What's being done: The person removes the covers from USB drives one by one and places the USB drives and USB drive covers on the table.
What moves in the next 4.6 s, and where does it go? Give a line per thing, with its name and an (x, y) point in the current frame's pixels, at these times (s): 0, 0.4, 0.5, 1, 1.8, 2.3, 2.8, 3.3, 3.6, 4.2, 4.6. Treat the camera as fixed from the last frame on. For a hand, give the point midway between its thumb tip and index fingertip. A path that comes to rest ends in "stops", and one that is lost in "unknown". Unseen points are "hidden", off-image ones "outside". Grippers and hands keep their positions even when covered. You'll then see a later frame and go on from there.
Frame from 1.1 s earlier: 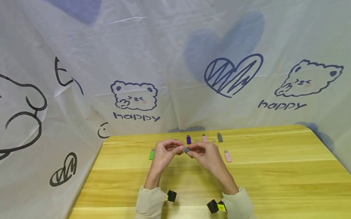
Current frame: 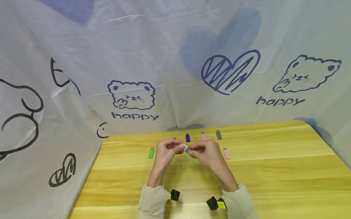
gray USB drive: (188, 150) (190, 146) (193, 145) (190, 148) (191, 152) stops
clear plastic USB cover: (184, 146) (173, 141) (174, 141) (173, 145) (175, 149) (183, 153) (187, 156) stops
left hand: (180, 141) (172, 140) (171, 140) (171, 143) (173, 146) (180, 150) (185, 152) (183, 150) (176, 143) (152, 135) (136, 139)
right hand: (187, 149) (189, 145) (191, 143) (188, 146) (190, 150) (194, 143) (208, 139) (207, 140) (204, 140) (186, 141) (169, 145)

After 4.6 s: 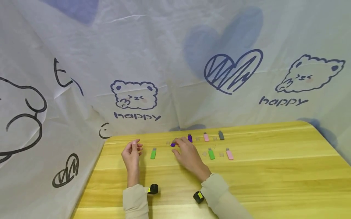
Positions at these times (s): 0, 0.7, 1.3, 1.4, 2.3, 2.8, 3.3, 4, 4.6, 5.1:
green USB drive: (154, 154) (154, 154) (154, 152) (154, 152) (172, 151) (183, 150) (185, 149) (185, 150) (185, 150) (188, 148)
clear plastic USB cover: (155, 149) (155, 149) hidden hidden (169, 149) (180, 148) (182, 146) (183, 147) (183, 147) (167, 143)
left hand: (139, 139) (132, 141) (132, 142) (132, 142) (155, 138) (169, 139) (180, 143) (181, 144) (179, 142) (165, 140)
right hand: (171, 145) (154, 148) (155, 152) (155, 151) (170, 148) (180, 148) (183, 147) stops

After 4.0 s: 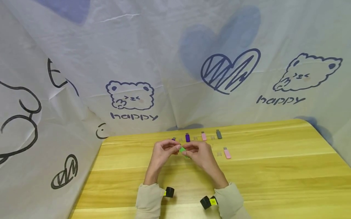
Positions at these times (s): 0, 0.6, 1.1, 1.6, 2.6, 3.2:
green USB drive: (183, 150) (183, 150) (185, 148) (177, 153) (173, 158) (173, 158)
clear plastic USB cover: (180, 147) (180, 147) (164, 143) (159, 146) (159, 150) hidden
left hand: (179, 144) (177, 142) (162, 140) (158, 143) (159, 145) unknown
right hand: (181, 148) (182, 148) (183, 146) (176, 149) (174, 152) unknown

